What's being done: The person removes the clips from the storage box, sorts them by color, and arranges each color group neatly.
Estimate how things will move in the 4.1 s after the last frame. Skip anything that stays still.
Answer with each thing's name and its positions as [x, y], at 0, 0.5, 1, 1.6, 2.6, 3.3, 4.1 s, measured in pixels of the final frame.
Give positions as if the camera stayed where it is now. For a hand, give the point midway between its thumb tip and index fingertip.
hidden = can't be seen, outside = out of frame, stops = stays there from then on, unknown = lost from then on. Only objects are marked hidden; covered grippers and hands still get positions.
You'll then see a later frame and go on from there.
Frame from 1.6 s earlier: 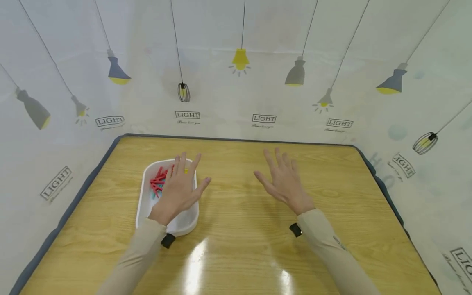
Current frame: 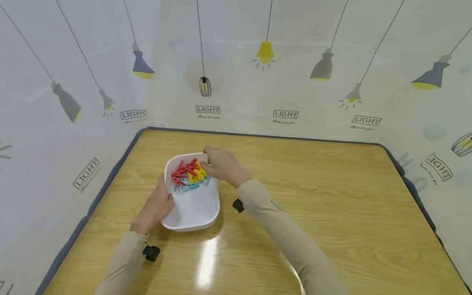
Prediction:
red clothespin: hidden hidden hidden [176, 178] [198, 159] [224, 155] [235, 162]
right hand: [205, 158] [190, 171] [184, 179] [184, 178] [207, 160] [228, 156] [239, 164]

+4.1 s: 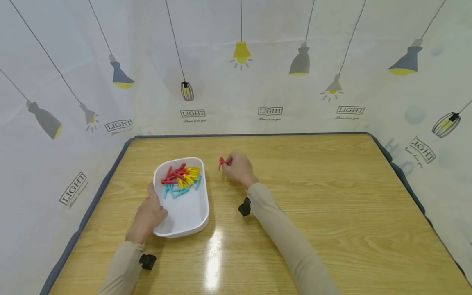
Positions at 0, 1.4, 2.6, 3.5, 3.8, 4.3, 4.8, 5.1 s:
right hand: [226, 164] [229, 170] [217, 154] [197, 153] [190, 157] [179, 165] [175, 173] [173, 175]

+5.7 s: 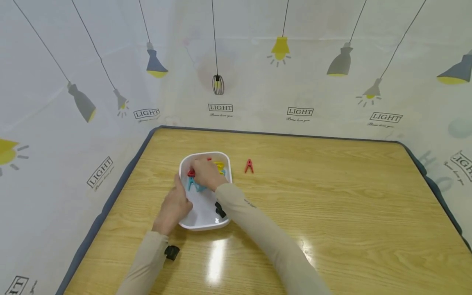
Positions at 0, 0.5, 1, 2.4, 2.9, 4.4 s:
red clothespin: [191, 173] [191, 173] [190, 167] [221, 151] [235, 151] [263, 166]
right hand: [198, 173] [199, 172] [199, 167] [228, 151] [240, 151] [267, 170]

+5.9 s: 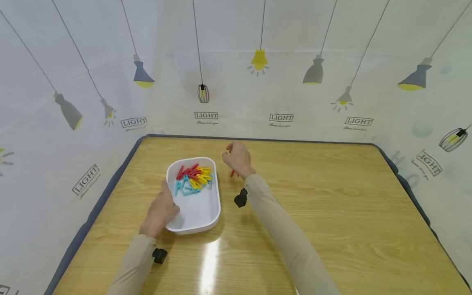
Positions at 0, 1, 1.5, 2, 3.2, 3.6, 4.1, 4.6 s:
red clothespin: hidden hidden [188, 171] [187, 172] [187, 170] [192, 160] [205, 152] [215, 151]
right hand: [227, 151] [199, 159] [198, 171] [196, 174] [195, 167] [199, 159] [212, 152] [220, 151]

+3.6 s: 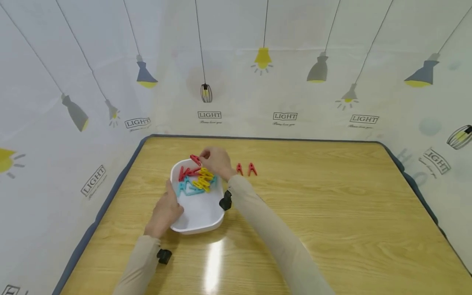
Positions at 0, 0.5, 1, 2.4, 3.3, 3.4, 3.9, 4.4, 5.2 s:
red clothespin: [195, 160] [209, 152] [218, 151] [249, 151] [262, 156] [264, 156] [267, 162] [268, 165] [268, 167]
right hand: [203, 159] [215, 152] [224, 151] [252, 152] [266, 156] [267, 157] [269, 161] stops

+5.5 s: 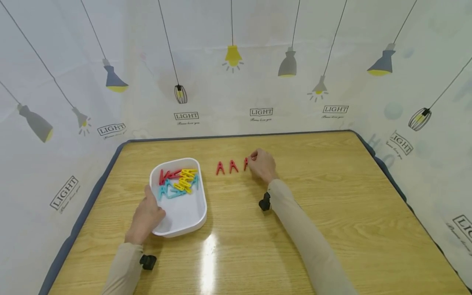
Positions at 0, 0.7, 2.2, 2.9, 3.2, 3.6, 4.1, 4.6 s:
right hand: [250, 157] [239, 150] [211, 152] [196, 157] [189, 160] [184, 160] [175, 166] [176, 167]

